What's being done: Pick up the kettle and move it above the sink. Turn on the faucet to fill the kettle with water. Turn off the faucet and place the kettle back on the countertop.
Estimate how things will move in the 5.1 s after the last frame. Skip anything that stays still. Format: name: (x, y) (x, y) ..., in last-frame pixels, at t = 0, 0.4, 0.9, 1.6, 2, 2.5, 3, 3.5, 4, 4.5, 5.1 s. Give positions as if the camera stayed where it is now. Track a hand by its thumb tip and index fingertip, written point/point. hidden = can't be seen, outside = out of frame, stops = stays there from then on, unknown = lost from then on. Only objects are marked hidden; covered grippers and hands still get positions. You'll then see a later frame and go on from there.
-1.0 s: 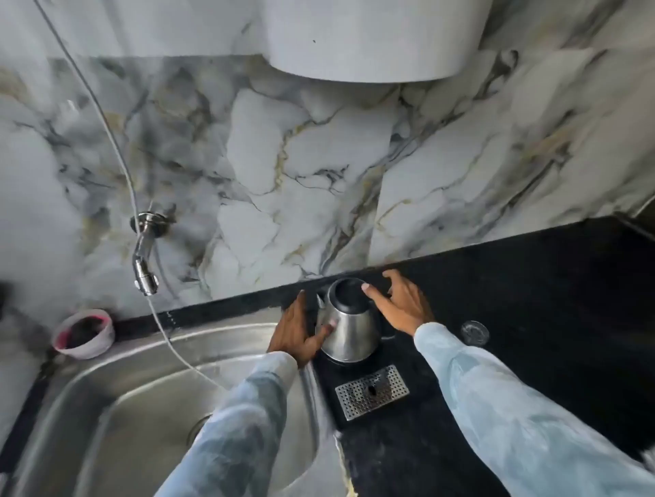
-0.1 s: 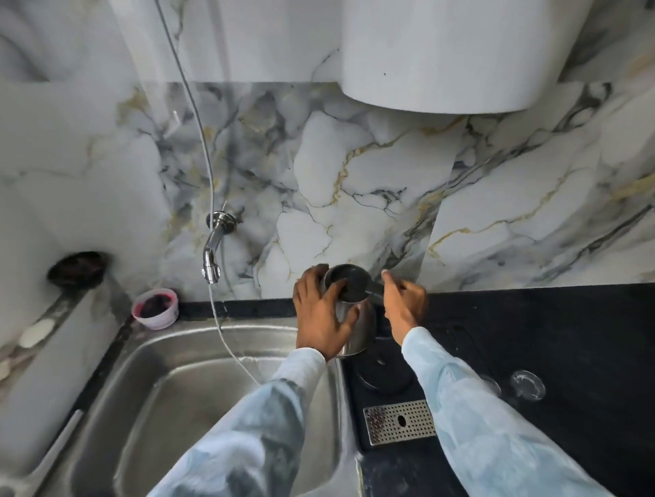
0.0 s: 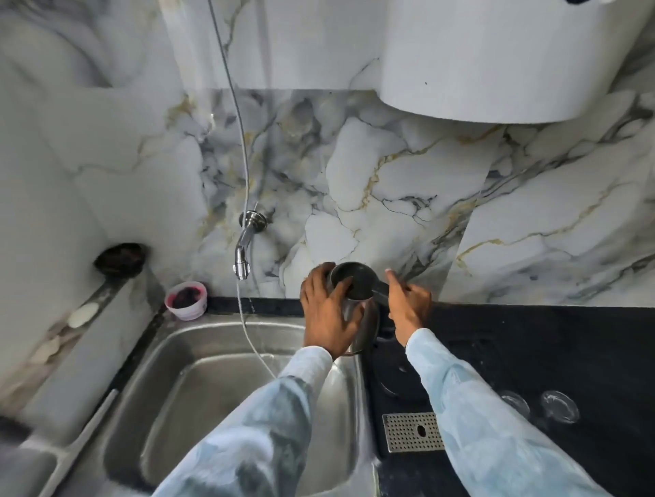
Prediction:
steel kettle with black lid and handle: (355, 310) (281, 329) (245, 331) (238, 323) (236, 321) (243, 318) (239, 317) (240, 316) (239, 318) (242, 319) (282, 344)
left hand: (363, 306)/(352, 286) (275, 320)/(279, 301) (268, 317)/(279, 303) (240, 273)/(233, 273) (241, 268)/(232, 272) (248, 266)/(229, 276) (232, 251)/(209, 234) (230, 254)/(213, 230) (242, 267)/(237, 270) (231, 265)/(221, 276) (275, 307)/(267, 318)
right hand: (385, 271)/(385, 296) (308, 286)/(308, 318) (288, 309)/(282, 317) (283, 300)/(274, 307) (280, 296)/(271, 305) (284, 295)/(276, 303) (283, 294)/(273, 306) (285, 293)/(277, 304) (285, 295)/(276, 306) (288, 297)/(280, 308) (327, 310)/(322, 325)

